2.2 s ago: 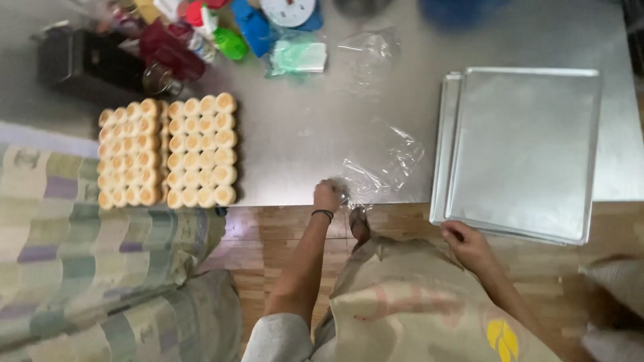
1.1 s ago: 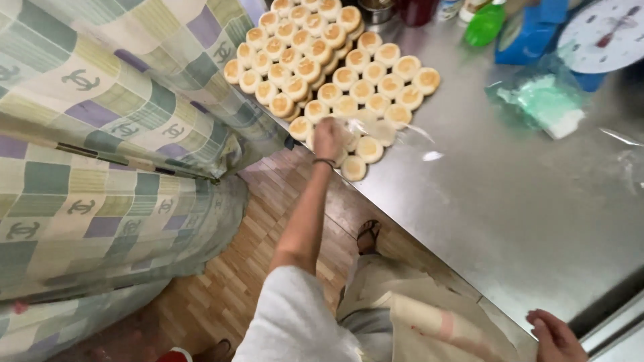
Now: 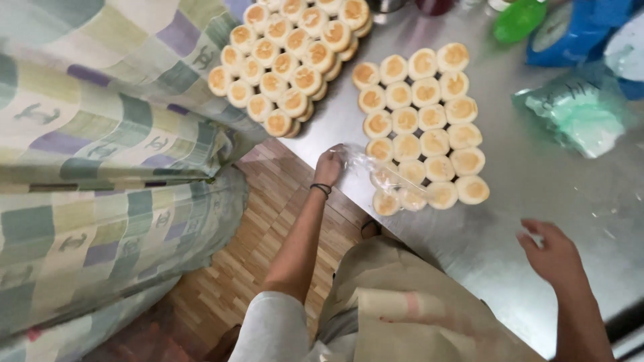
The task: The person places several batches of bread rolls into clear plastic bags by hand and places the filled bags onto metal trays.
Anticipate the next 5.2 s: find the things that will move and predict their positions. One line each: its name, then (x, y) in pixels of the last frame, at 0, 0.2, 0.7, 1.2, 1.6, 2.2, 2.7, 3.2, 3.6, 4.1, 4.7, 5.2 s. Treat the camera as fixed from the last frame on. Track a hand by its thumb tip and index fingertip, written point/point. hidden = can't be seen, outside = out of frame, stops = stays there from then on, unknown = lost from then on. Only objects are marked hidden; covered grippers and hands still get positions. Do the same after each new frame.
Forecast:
batch of six bread rolls: (386, 96) (388, 100) (525, 160) (526, 189) (517, 215) (548, 234) (551, 262) (554, 267) (552, 282) (561, 289) (564, 298) (564, 295)
batch of six bread rolls: (444, 86) (443, 88) (505, 215) (503, 239) (473, 245) (481, 251) (485, 251) (480, 253) (481, 246) (475, 241) (469, 238) (472, 233)
batch of six bread rolls: (395, 173) (402, 178) (439, 135) (442, 145) (444, 143) (452, 141) (459, 112) stops
batch of six bread rolls: (454, 164) (460, 164) (416, 187) (411, 192) (407, 189) (421, 187) (421, 155) stops
clear plastic bag: (384, 176) (416, 190) (481, 217) (493, 197) (482, 206) (473, 210) (488, 191) (532, 189) (592, 213) (571, 233) (567, 234) (414, 122)
left hand: (336, 152)/(344, 146) (374, 158)/(374, 146) (444, 189)/(452, 181) (480, 160)/(492, 139) (481, 162)/(492, 142) (438, 204)/(445, 187) (470, 169)/(457, 163) (517, 243)/(519, 226) (513, 242)/(522, 220) (508, 234)/(516, 216) (508, 231)/(519, 219) (361, 121)/(371, 122)
right hand: (522, 235)/(523, 222) (508, 190)/(512, 175) (497, 132)/(510, 112) (488, 155)/(493, 144) (502, 170)/(511, 167) (492, 218)/(497, 206) (539, 238)/(546, 222) (522, 243)/(525, 238) (533, 249)/(539, 246) (502, 300)/(512, 276) (518, 303)/(519, 283) (440, 174)/(461, 166)

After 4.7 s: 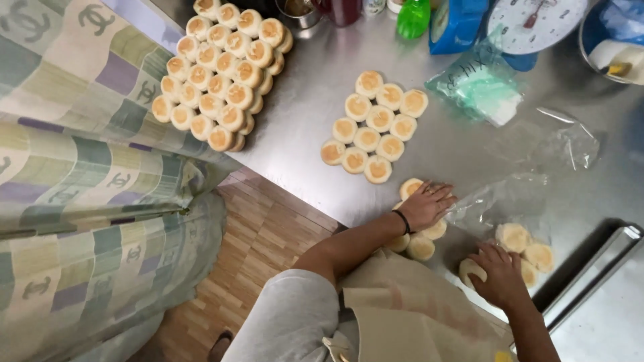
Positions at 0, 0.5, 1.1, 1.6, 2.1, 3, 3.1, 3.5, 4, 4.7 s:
batch of six bread rolls: (385, 107) (386, 111) (370, 131) (368, 143) (373, 153) (365, 155) (365, 154) (360, 156) stops
batch of six bread rolls: (360, 150) (362, 154) (320, 140) (316, 143) (318, 145) (303, 128) stops
clear plastic bag: (495, 201) (346, 122) (341, 87) (352, 93) (380, 105) (368, 99) (365, 92) (369, 196) (428, 278) (471, 345)
left hand: (447, 208)/(455, 195) (299, 129)/(309, 128) (309, 101)/(314, 95) (312, 104)/(324, 105) (344, 124)/(342, 107) (328, 112)/(333, 101) (323, 113)/(328, 107) (371, 188)/(370, 190) (433, 255)/(430, 259) (479, 332)/(475, 326)
right hand: (471, 275)/(469, 256) (379, 165)/(398, 156) (379, 117)/(391, 99) (334, 139)/(330, 133) (344, 122)/(351, 119) (337, 180)/(333, 159) (352, 169)/(353, 150) (379, 198)/(381, 184) (435, 274)/(441, 276) (497, 340)/(495, 323)

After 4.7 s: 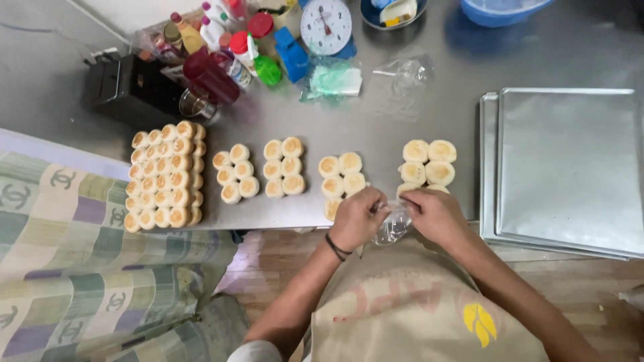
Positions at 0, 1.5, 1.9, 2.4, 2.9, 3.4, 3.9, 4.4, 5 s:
batch of six bread rolls: (426, 173) (426, 173) (426, 173) (426, 173) (419, 184) (419, 128) (424, 122) (414, 124) (410, 140)
clear plastic bag: (392, 221) (424, 120) (430, 141) (430, 151) (424, 169) (419, 131) (426, 121) (419, 124) (420, 144)
left hand: (388, 207)/(383, 205) (406, 152)/(413, 137) (413, 176)/(419, 155) (402, 178)/(408, 151) (397, 177)/(394, 188) (397, 138)/(391, 134) (404, 121)/(405, 126) (404, 125)/(403, 106) (407, 117)/(407, 118)
right hand: (404, 204)/(399, 194) (462, 156)/(460, 155) (467, 175)/(466, 178) (453, 205)/(452, 207) (441, 218)/(440, 217) (460, 128)/(456, 129) (448, 106)/(447, 103) (419, 151)/(414, 148) (462, 151)/(460, 163)

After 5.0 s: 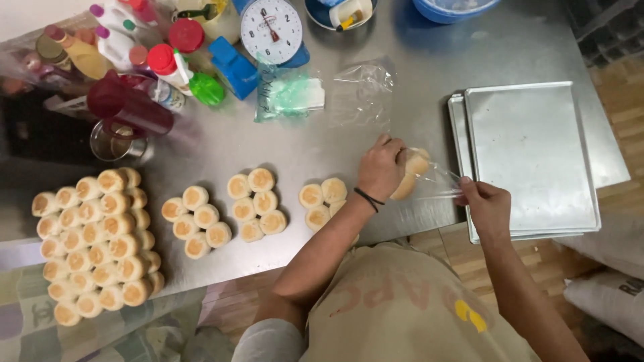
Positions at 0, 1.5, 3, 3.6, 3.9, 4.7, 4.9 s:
batch of six bread rolls: (409, 175) (429, 189) (397, 204) (399, 191) (398, 189) (397, 186) (389, 194)
clear plastic bag: (419, 177) (419, 187) (394, 201) (397, 189) (395, 188) (395, 185) (388, 193)
left hand: (404, 153)/(403, 153) (415, 184)/(417, 189) (391, 192)/(391, 199) (386, 189)/(383, 187) (394, 187)/(402, 184) (393, 184)/(390, 184) (391, 185)/(395, 185)
right hand: (460, 179)/(458, 190) (446, 208)/(448, 210) (401, 216)/(398, 199) (412, 186)/(413, 186) (407, 192)/(403, 193) (397, 172)/(391, 169) (400, 182)/(392, 174)

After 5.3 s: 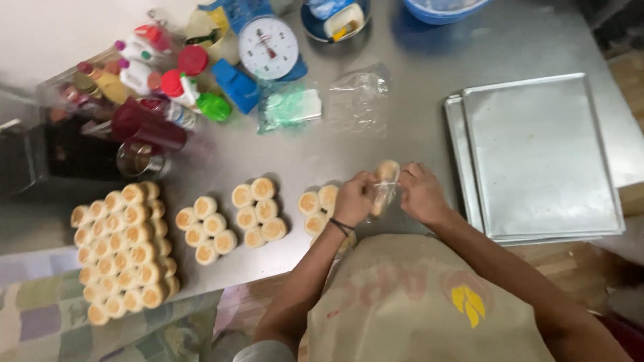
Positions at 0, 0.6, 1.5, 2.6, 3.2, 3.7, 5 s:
batch of six bread rolls: (384, 188) (448, 191) (481, 121) stops
clear plastic bag: (384, 188) (448, 191) (481, 121) stops
clear plastic bag: (358, 101) (358, 101) (358, 101) (369, 100) (362, 152) (346, 200) (355, 232)
metal baking tray: (538, 155) (538, 155) (538, 155) (480, 162) (475, 162) stops
left hand: (371, 188)/(375, 183) (425, 172)/(420, 170) (439, 199)/(429, 189) (371, 143)/(363, 133) (357, 158)/(364, 158) (327, 192)/(329, 188) (317, 222)/(319, 227)
right hand: (399, 183)/(399, 186) (495, 177)/(496, 157) (603, 133)/(623, 129) (568, 184)/(578, 176) (365, 186)/(375, 141) (358, 183)/(357, 180) (375, 230)/(376, 228)

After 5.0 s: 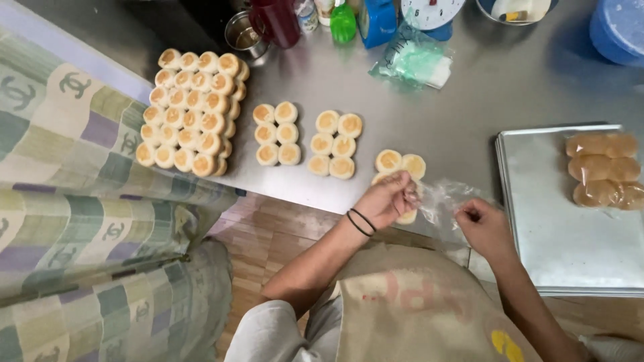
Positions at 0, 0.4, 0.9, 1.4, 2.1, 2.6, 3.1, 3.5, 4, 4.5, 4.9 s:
batch of six bread rolls: (397, 185) (397, 185) (397, 185) (397, 185) (397, 185) (397, 185) (404, 180) (409, 163) (413, 150) (412, 147) (403, 150)
clear plastic bag: (446, 206) (401, 170) (442, 74) (402, 119) (411, 130) (413, 148) (410, 154) (409, 152) (414, 144) (415, 140) (411, 144)
left hand: (414, 179)/(412, 185) (385, 159)/(393, 150) (402, 56)/(404, 57) (379, 164)/(380, 154) (383, 174)/(380, 155) (376, 195)/(380, 166) (375, 195)/(383, 170) (381, 176)/(383, 170) (394, 132)/(391, 129) (407, 129)/(413, 122) (411, 117)/(412, 119)
right hand: (458, 216)/(460, 214) (429, 164)/(429, 153) (476, 74)/(486, 77) (425, 164)/(425, 163) (429, 178)/(428, 181) (428, 203)/(427, 203) (410, 220)/(410, 219) (436, 191)/(435, 191) (451, 149)/(447, 147) (402, 166)/(406, 154) (433, 176)/(435, 168)

